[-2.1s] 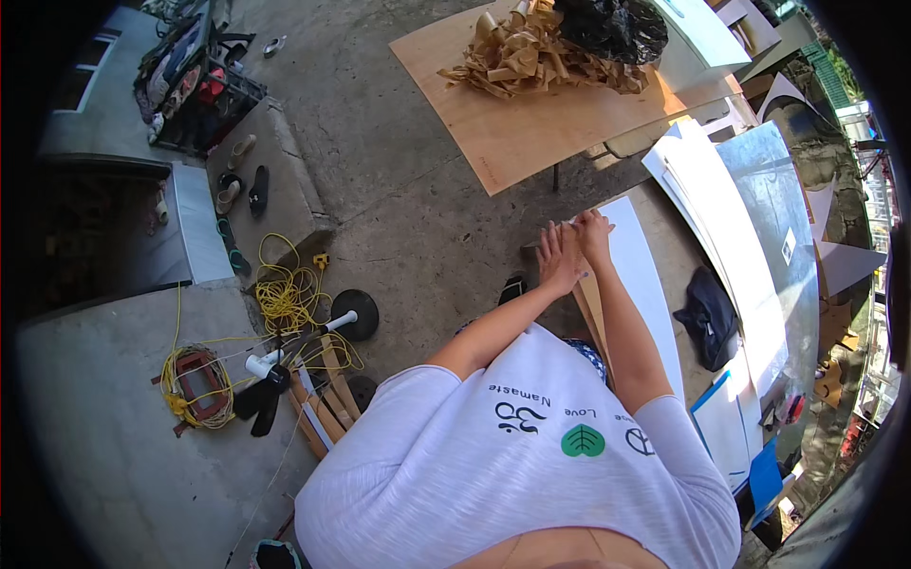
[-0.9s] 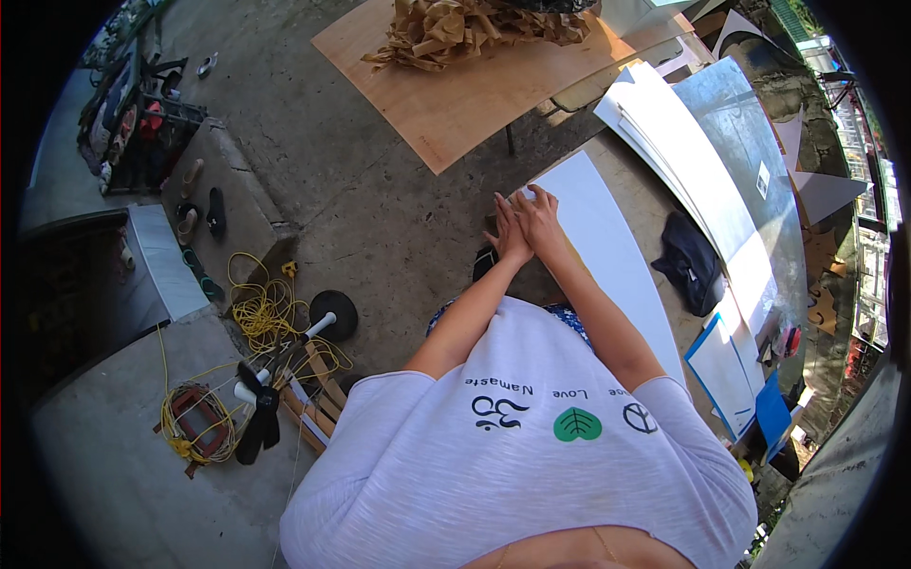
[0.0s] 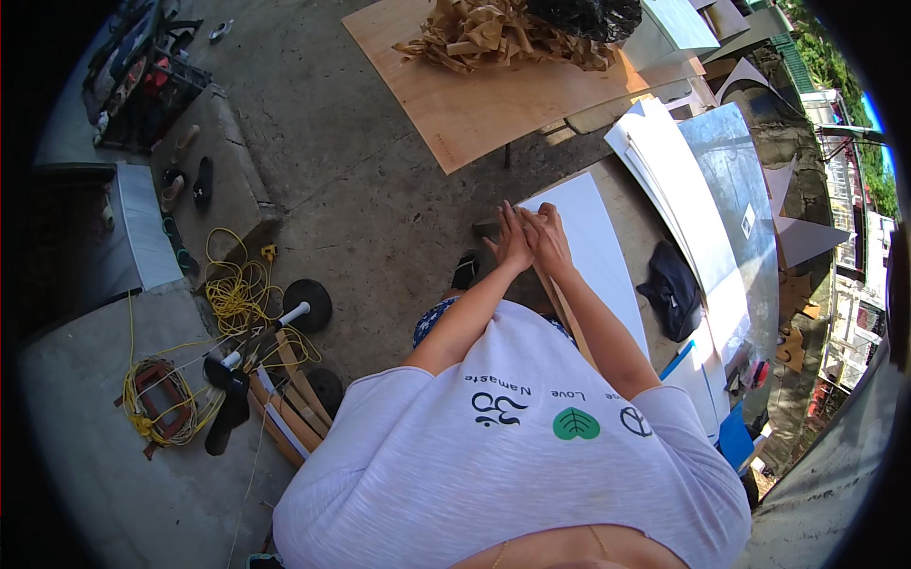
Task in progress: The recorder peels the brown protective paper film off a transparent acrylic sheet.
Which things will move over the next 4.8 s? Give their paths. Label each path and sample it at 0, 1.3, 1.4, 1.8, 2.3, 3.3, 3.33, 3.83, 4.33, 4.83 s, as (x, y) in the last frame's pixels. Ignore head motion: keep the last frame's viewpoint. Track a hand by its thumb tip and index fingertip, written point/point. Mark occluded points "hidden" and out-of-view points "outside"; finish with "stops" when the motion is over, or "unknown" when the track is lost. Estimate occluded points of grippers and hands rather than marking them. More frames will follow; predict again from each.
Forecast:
left hand: (536, 237)/(503, 201) (546, 250)/(506, 202) (547, 249)/(506, 201) (540, 233)/(505, 200) (542, 232)/(503, 200) (544, 237)/(506, 207) (543, 237)/(506, 207) (543, 241)/(512, 201) (547, 249)/(505, 201) (540, 246)/(524, 198)
right hand: (528, 231)/(526, 208) (535, 217)/(535, 210) (536, 216)/(535, 208) (523, 223)/(521, 203) (522, 225)/(521, 211) (531, 224)/(536, 218) (530, 222)/(535, 216) (528, 210)/(531, 206) (536, 222)/(537, 211) (544, 231)/(544, 229)

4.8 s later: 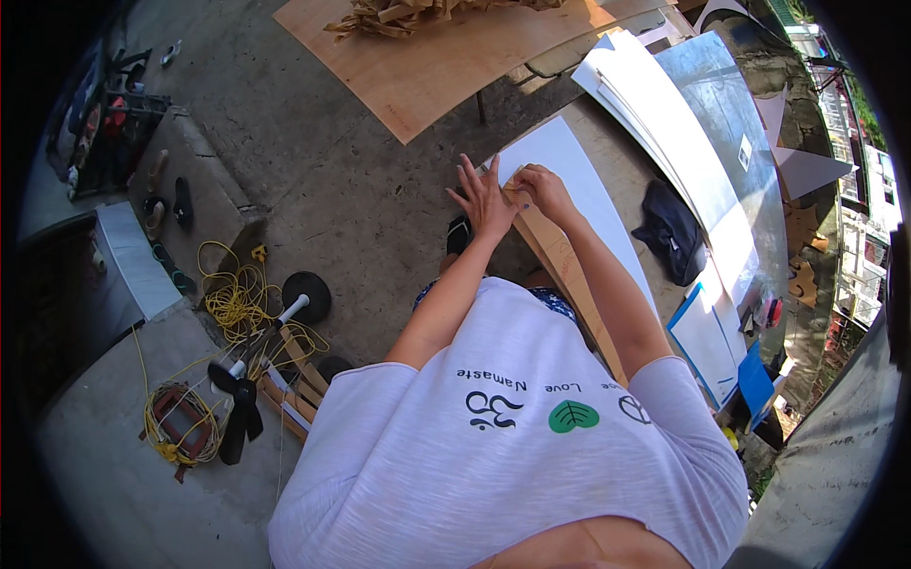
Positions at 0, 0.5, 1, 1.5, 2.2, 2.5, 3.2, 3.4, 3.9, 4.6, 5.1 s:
long white acrylic sheet: (601, 220) (587, 251) (579, 261) (562, 267) hidden hidden (567, 260) (559, 263) (563, 269) (568, 278) (567, 282)
long brown protective paper strip: (567, 270) (612, 306) (607, 311) (625, 333) (614, 365) (618, 364) (620, 360) (628, 368) (639, 409) (652, 418) (636, 408)
left hand: (519, 203)/(492, 155) (504, 152)/(503, 122) (541, 180)/(538, 135) (522, 197)/(534, 131) unknown
right hand: (520, 186)/(520, 184) (514, 199)/(516, 187) (522, 219)/(519, 212) (606, 339)/(605, 326) (630, 416)/(631, 405) (655, 393)/(664, 395) (578, 299)/(577, 309) (591, 332)/(590, 345) (637, 419)/(633, 426) (645, 380)/(644, 382) (628, 389)/(623, 394)

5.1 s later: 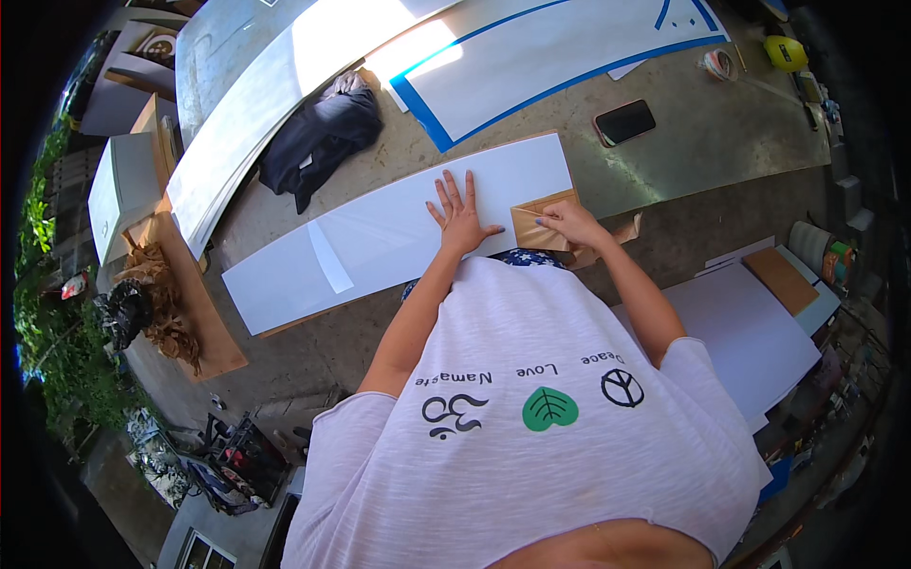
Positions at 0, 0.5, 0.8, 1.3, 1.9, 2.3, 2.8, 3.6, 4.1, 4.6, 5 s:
long white acrylic sheet: (406, 228) (406, 227) (406, 226) (386, 216) (386, 216) (386, 216) (386, 213) (385, 227) (374, 229) (389, 233) (386, 235)
long brown protective paper strip: (567, 228) (641, 208) (774, 220) (515, 168) (159, 370) (171, 343) (164, 354) stops
right hand: (541, 220)/(552, 225) (677, 194)/(686, 207) (811, 196)/(804, 194) (540, 179)/(500, 171) (381, 222)/(383, 220) (303, 318)/(295, 312) (285, 322)/(282, 319) (418, 263)/(415, 267) (507, 206)/(507, 200) (527, 198)/(516, 195) (512, 208)/(508, 205)

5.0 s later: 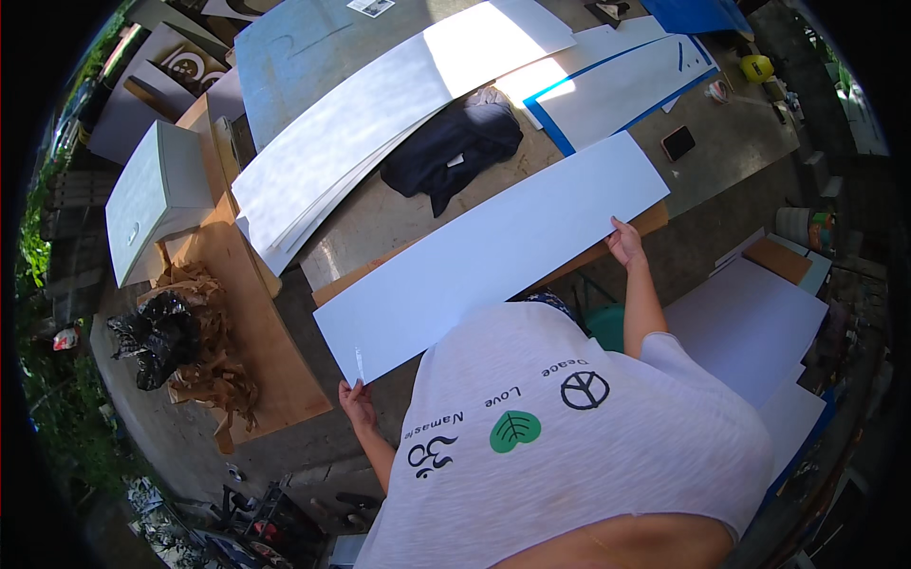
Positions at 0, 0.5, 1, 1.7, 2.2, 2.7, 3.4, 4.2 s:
long white acrylic sheet: (498, 249) (496, 244) (435, 177) (350, 111) stops
left hand: (359, 381)/(350, 387) (365, 380)/(356, 377) (303, 340)/(294, 329) (284, 279)/(278, 292) (395, 320)/(337, 330) (394, 313)/(338, 324) stops
right hand: (614, 214)/(608, 213) (613, 216)/(609, 213) (574, 132)/(574, 123) (469, 209)/(479, 218) (345, 284)/(331, 281) (321, 275)/(320, 273) (323, 272)/(317, 270) (328, 279)/(316, 276)

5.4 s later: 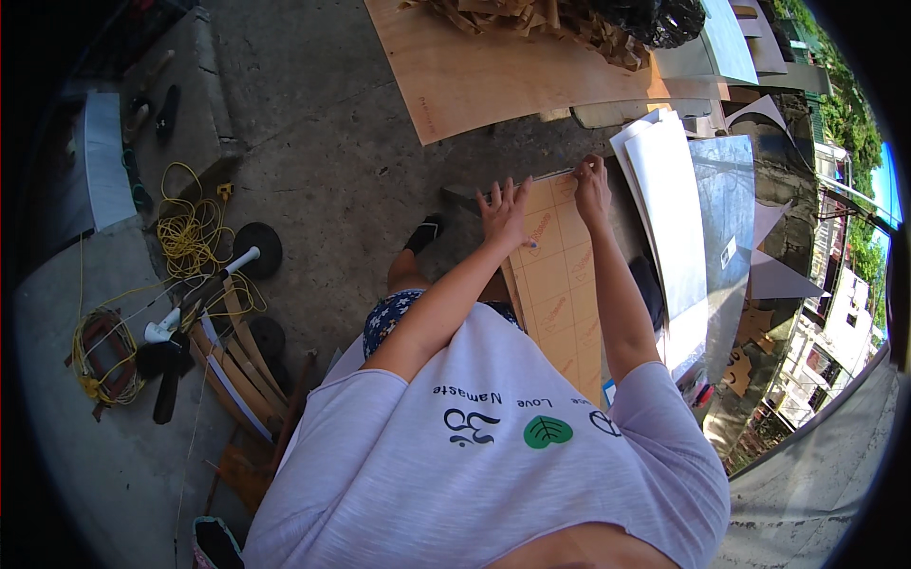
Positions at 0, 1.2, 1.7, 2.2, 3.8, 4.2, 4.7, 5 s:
small brown paper scrap: hidden hidden hidden hidden (576, 182) (566, 194) (551, 249) (569, 298)
right hand: (583, 173)/(581, 171) (583, 173)/(582, 172) (582, 170)/(587, 168) (580, 177)/(582, 173) (581, 179)/(587, 173) (571, 196)/(572, 191) (554, 258)/(555, 257) (580, 292)/(580, 289)

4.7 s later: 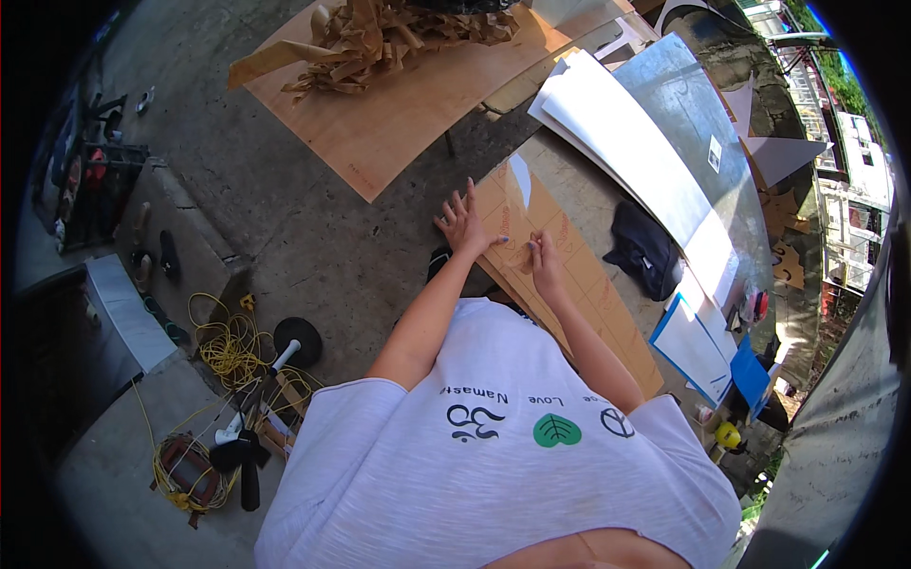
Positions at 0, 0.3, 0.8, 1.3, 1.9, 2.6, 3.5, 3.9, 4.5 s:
small brown paper scrap: (525, 236) (563, 273) hidden hidden hidden hidden hidden hidden hidden
left hand: (499, 241)/(467, 180) (498, 240)/(467, 182) (495, 241)/(466, 188) (499, 239)/(469, 186) (498, 239)/(468, 187) (497, 239)/(468, 187) (494, 237)/(468, 187) (490, 229)/(451, 188) (485, 229)/(452, 199)
right hand: (531, 243)/(532, 241) (570, 262)/(569, 259) (511, 184)/(514, 153) (515, 195)/(512, 163) (511, 198)/(512, 165) (516, 197)/(511, 171) (503, 220)/(502, 215) (529, 210)/(531, 200) (501, 191)/(510, 162)

